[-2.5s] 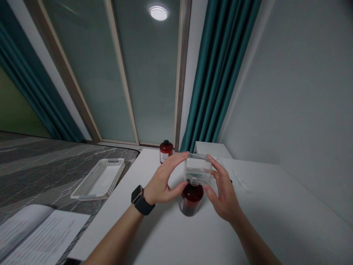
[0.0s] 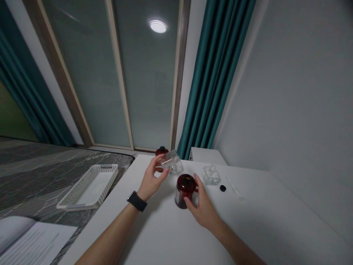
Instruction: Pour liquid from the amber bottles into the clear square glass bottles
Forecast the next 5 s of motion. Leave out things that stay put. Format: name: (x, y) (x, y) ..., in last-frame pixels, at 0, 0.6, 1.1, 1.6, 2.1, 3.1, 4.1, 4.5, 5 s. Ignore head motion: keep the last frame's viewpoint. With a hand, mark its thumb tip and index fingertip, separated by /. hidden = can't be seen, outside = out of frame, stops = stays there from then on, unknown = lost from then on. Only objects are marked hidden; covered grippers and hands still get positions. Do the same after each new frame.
clear square glass bottle: (172, 163) (174, 158) (189, 153) (191, 155) (188, 159) (190, 162) stops
left hand: (168, 169)/(164, 156) (170, 164)/(167, 151) (183, 162)/(184, 142) (180, 150)/(182, 144) (183, 159)/(185, 149) (185, 167)/(186, 151) (186, 171)/(187, 153) stops
right hand: (188, 197)/(194, 175) (198, 175)/(195, 167) (198, 151)/(193, 148) (198, 154)/(196, 148) (194, 160)/(193, 151) (196, 169)/(196, 154) stops

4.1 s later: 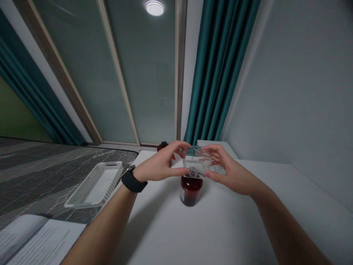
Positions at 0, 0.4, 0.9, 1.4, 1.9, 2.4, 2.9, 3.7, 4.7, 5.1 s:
clear square glass bottle: (197, 161) (197, 161) (197, 161) (194, 156) (192, 156) (191, 155) (168, 157) (166, 182) (191, 209) (200, 215)
uncapped amber bottle: (191, 188) (191, 188) (191, 188) (191, 188) (191, 188) (191, 188) (191, 188) (193, 181) (195, 179) (195, 178)
left hand: (191, 172)/(191, 149) (191, 172)/(191, 149) (190, 171)/(191, 148) (187, 152)/(190, 152) (189, 157)/(187, 145) (191, 168)/(187, 141) (168, 161)/(164, 147) (167, 187)/(166, 172) (187, 223)/(185, 198) (195, 236)/(195, 197)
right hand: (204, 173)/(203, 152) (204, 173)/(203, 152) (204, 172)/(202, 151) (201, 153)/(197, 148) (198, 157)/(198, 146) (198, 154)/(203, 141) (195, 170)/(198, 150) (194, 188)/(202, 166) (209, 189)/(207, 173) (237, 191)/(231, 181)

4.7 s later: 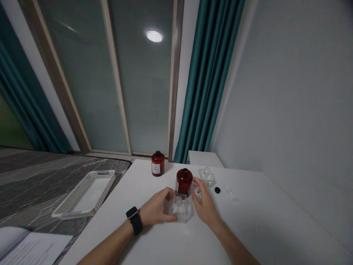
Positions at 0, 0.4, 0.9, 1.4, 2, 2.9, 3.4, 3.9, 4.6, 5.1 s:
clear square glass bottle: (179, 208) (186, 212) (188, 212) (188, 212) (186, 212) (182, 213) stops
clear plastic syringe: (230, 191) (230, 191) (230, 191) (232, 188) (212, 205) (191, 196) (186, 199) stops
left hand: (175, 220)/(174, 199) (182, 230)/(183, 198) (170, 201)/(173, 198) (171, 201)/(175, 200) (178, 225)/(180, 199) (179, 227)/(181, 197) (178, 225)/(181, 200) stops
right hand: (194, 191)/(193, 177) (216, 192)/(212, 184) (229, 191)/(231, 189) (231, 189)/(232, 187) (213, 205)/(212, 203) (190, 203)/(189, 185) (185, 207)/(189, 184) stops

